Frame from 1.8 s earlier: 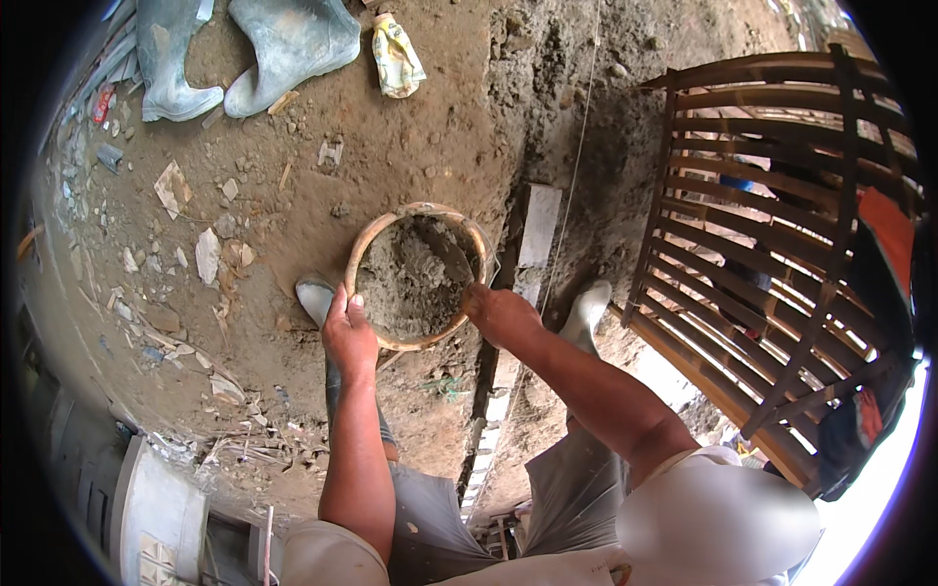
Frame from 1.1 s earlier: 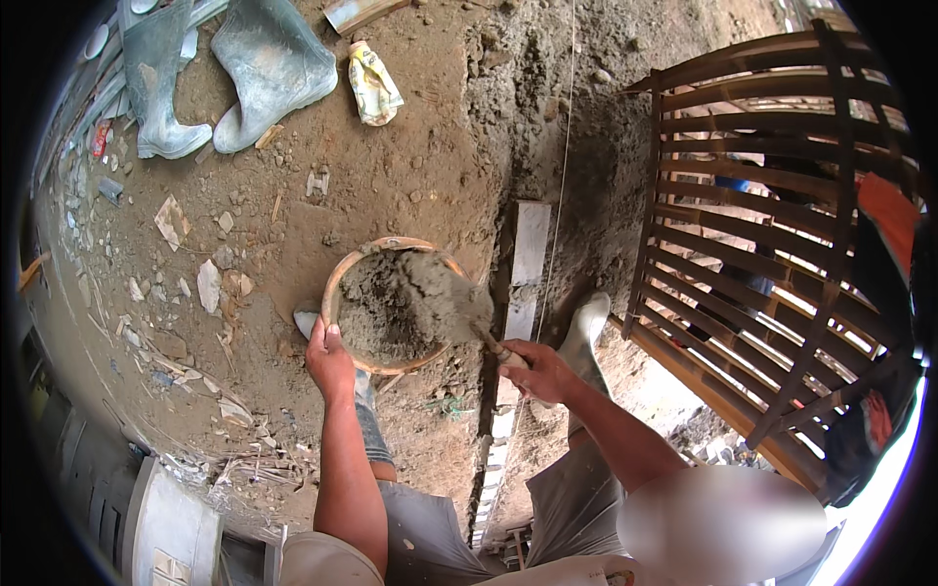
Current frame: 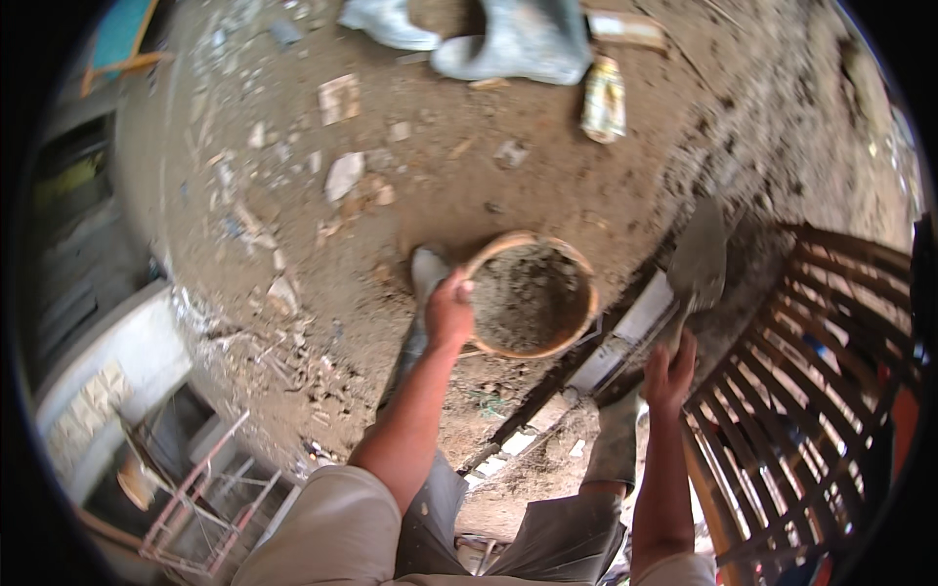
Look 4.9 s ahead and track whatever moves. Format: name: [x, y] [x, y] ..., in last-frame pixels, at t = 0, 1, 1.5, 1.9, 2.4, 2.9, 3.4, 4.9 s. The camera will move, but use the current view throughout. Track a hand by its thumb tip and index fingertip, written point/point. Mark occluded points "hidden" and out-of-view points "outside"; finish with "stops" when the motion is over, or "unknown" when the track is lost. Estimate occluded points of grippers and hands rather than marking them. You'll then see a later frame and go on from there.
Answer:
trowel with wooden handle: [693, 278] [538, 317] stops
orange mortar bucket: [528, 296] [505, 277] stops
flat brown brick piece: hidden [240, 203] [263, 220] [386, 216] [708, 295] [698, 240] [697, 247] [685, 246]
left hand: [464, 283]/[459, 268] [291, 200]/[263, 214] [278, 239]/[284, 234] [372, 258]/[381, 232] [638, 287]/[636, 260] [670, 229]/[663, 206] [662, 245]/[694, 225] [659, 248]/[690, 221]
right hand: [659, 345]/[673, 327] [574, 348]/[603, 321] [553, 350]/[567, 314] [510, 345]/[533, 303] [648, 325]/[657, 303] [592, 414]/[598, 396] [612, 406]/[612, 392] [619, 399]/[621, 385]

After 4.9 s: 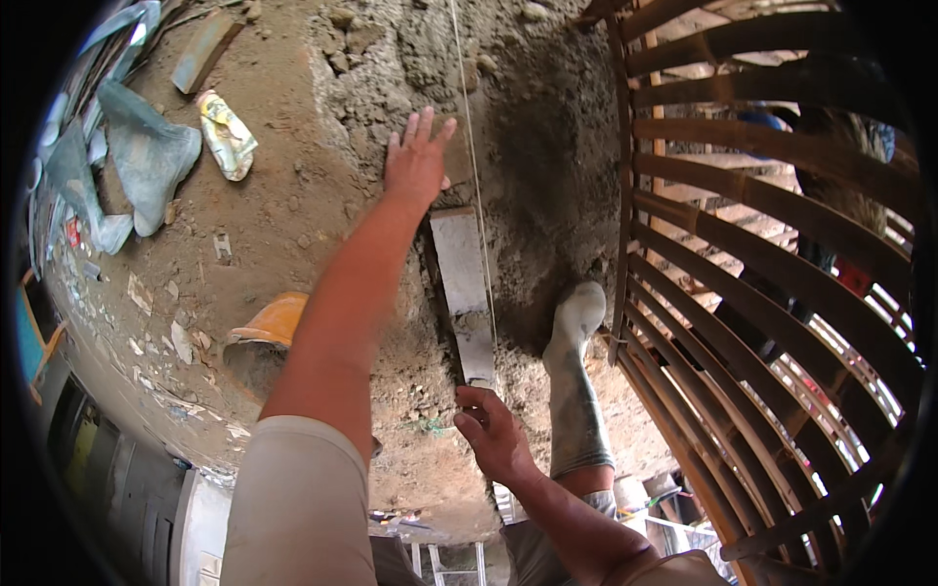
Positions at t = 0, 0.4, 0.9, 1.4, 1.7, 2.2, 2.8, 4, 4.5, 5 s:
flat brown brick piece: [451, 158] [419, 155] stops
small pale grey stone: [182, 341] [182, 341] [182, 341] [182, 341] [174, 329] [141, 342] [271, 250] [439, 84] [444, 73] [443, 70]
left hand: [441, 179]/[452, 119] [434, 314]/[418, 272] [385, 454]/[386, 431] [290, 507]/[282, 473] [266, 484]/[264, 455] [200, 418]/[214, 391] [227, 268]/[218, 242] unknown
right hand: [457, 417]/[462, 391] [461, 406]/[467, 381] [261, 334]/[250, 310] [196, 350]/[189, 347] [193, 339]/[185, 335] [148, 329]/[141, 309] [297, 243]/[304, 219] [441, 87]/[459, 64] [434, 85]/[448, 65] [431, 94]/[441, 59]

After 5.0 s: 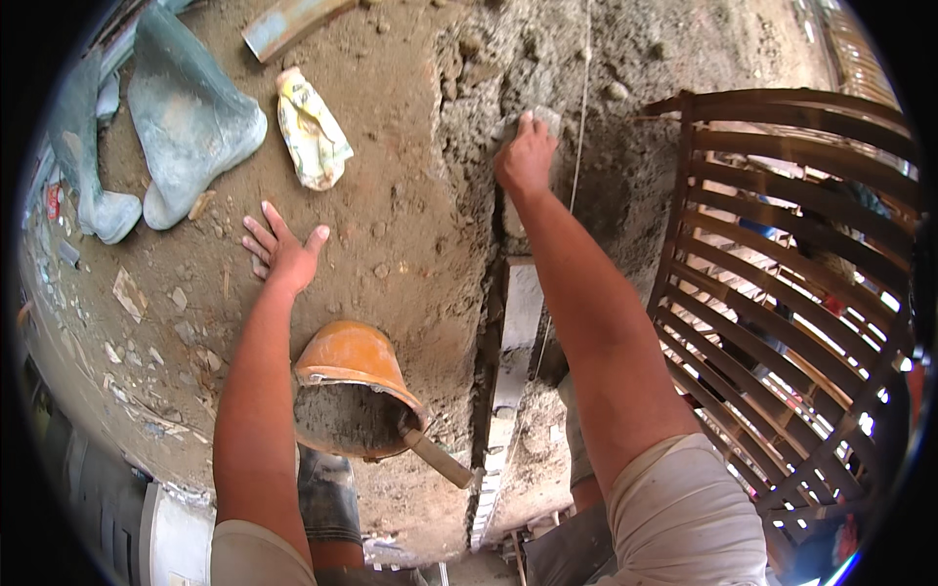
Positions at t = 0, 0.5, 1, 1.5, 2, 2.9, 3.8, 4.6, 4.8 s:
small pale grey stone: [538, 129] [517, 123] hidden hidden hidden hidden hidden hidden hidden
right hand: [514, 145]/[527, 114] [531, 344]/[551, 301] [502, 371]/[494, 310] [283, 529]/[247, 481] [297, 526]/[268, 467] [157, 516]/[143, 474] [137, 509]/[134, 495] [259, 584]/[248, 570] outside

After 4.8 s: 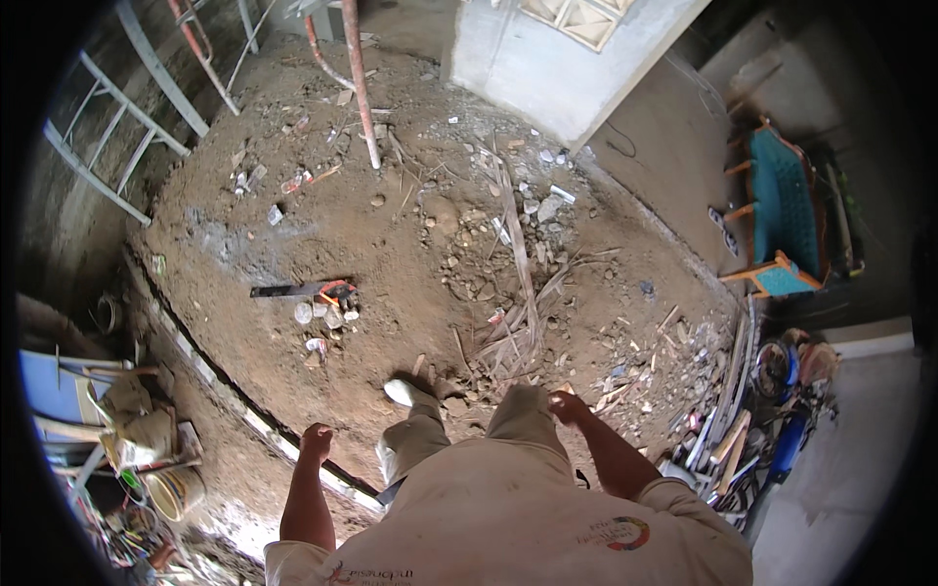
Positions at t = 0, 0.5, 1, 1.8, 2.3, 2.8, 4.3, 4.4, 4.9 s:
small rubble chunk: hidden hidden [550, 185] [532, 205] [564, 227] [545, 257] hidden hidden [709, 445]
large flat concrete chunk: [548, 208] [548, 208] [548, 208] [548, 208] [548, 208] [543, 200] [668, 335] [678, 356] [718, 426]
left hand: [331, 432]/[328, 429] [334, 388]/[332, 387] [411, 297]/[397, 291] [523, 216]/[525, 202] [551, 238]/[546, 231] [540, 216]/[529, 202] [684, 320]/[662, 341] [693, 344]/[669, 364] [732, 417]/[712, 433]
right hand: [547, 410]/[550, 396] [550, 399]/[558, 393] [559, 306]/[562, 300] [523, 304]/[531, 313] [549, 255]/[542, 263] [520, 286]/[518, 286] [674, 361]/[663, 351] [684, 384]/[672, 374] [648, 467]/[635, 466]

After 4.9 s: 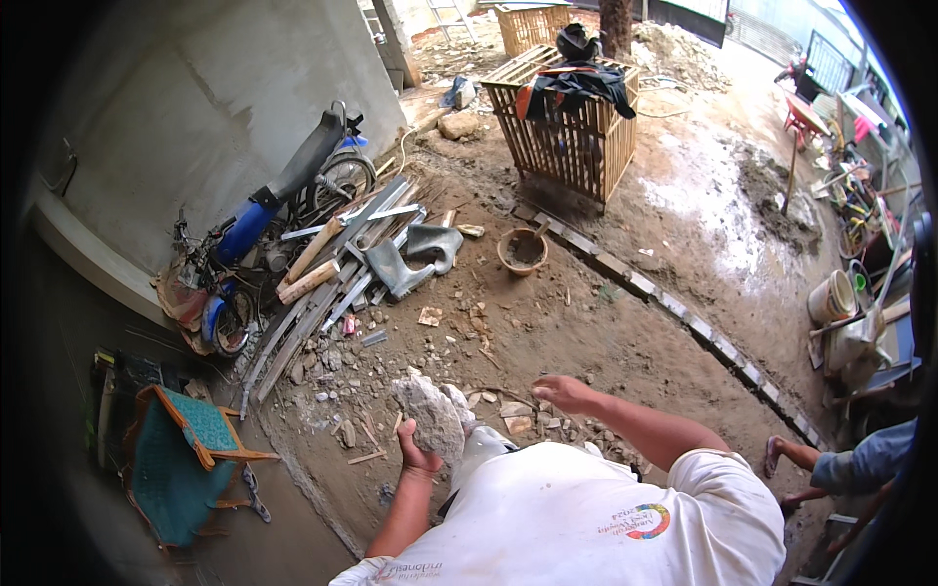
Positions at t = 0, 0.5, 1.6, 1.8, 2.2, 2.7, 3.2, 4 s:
small rubble chunk: [457, 403] [424, 281] hidden hidden [424, 122] [488, 174] [478, 216] [477, 215]
large flat concrete chunk: [429, 416] [400, 295] [384, 160] [397, 147] [411, 130] [500, 185] [486, 214] [487, 215]
grey rubber boot: [435, 243] [435, 243] [435, 243] [435, 243] [435, 243] [435, 243] [435, 243] [410, 250]
left hand: [407, 422]/[431, 401] [381, 293]/[405, 282] [377, 159]/[390, 160] [392, 145]/[403, 145] [410, 129]/[421, 133] [494, 181]/[498, 190] [433, 243]/[434, 235] [388, 260]/[387, 259]
right hand: [535, 393]/[535, 388] [575, 371]/[579, 377] [475, 268]/[476, 277] [468, 257]/[469, 266] [479, 206]/[487, 213] [511, 182]/[499, 192] [494, 210]/[482, 223] [490, 211]/[486, 230]

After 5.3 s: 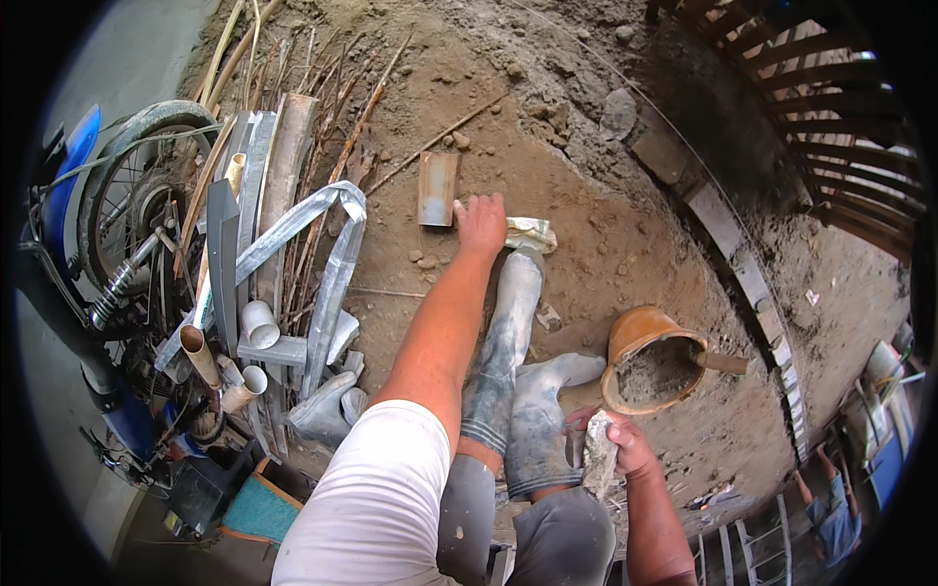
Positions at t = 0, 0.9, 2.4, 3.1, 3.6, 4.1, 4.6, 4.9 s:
trowel with wooden handle: [701, 359] [701, 359] [701, 359] [696, 361] [656, 410] [614, 393] [612, 384] [628, 395]
small rubble chunk: [576, 444] [578, 436] [578, 264] [564, 288] stops
large flat concrete chunk: [599, 453] [604, 447] [547, 278] [563, 259] stops
crumpled yellow-white bottle: [525, 234] [472, 200] [431, 377] [463, 340] stops
left hand: [497, 225]/[493, 202] [465, 218]/[436, 197] [489, 434]/[491, 399] [511, 420]/[512, 392] [517, 416]/[515, 392] [520, 413]/[517, 393] [525, 413]/[521, 393] [533, 415]/[529, 395]
right hand: [613, 430]/[575, 419] [612, 423]/[570, 418] [569, 266]/[568, 268] [721, 370]/[725, 357] [661, 458]/[662, 450] [619, 423]/[613, 421] [600, 425]/[598, 417] [604, 433]/[614, 423]

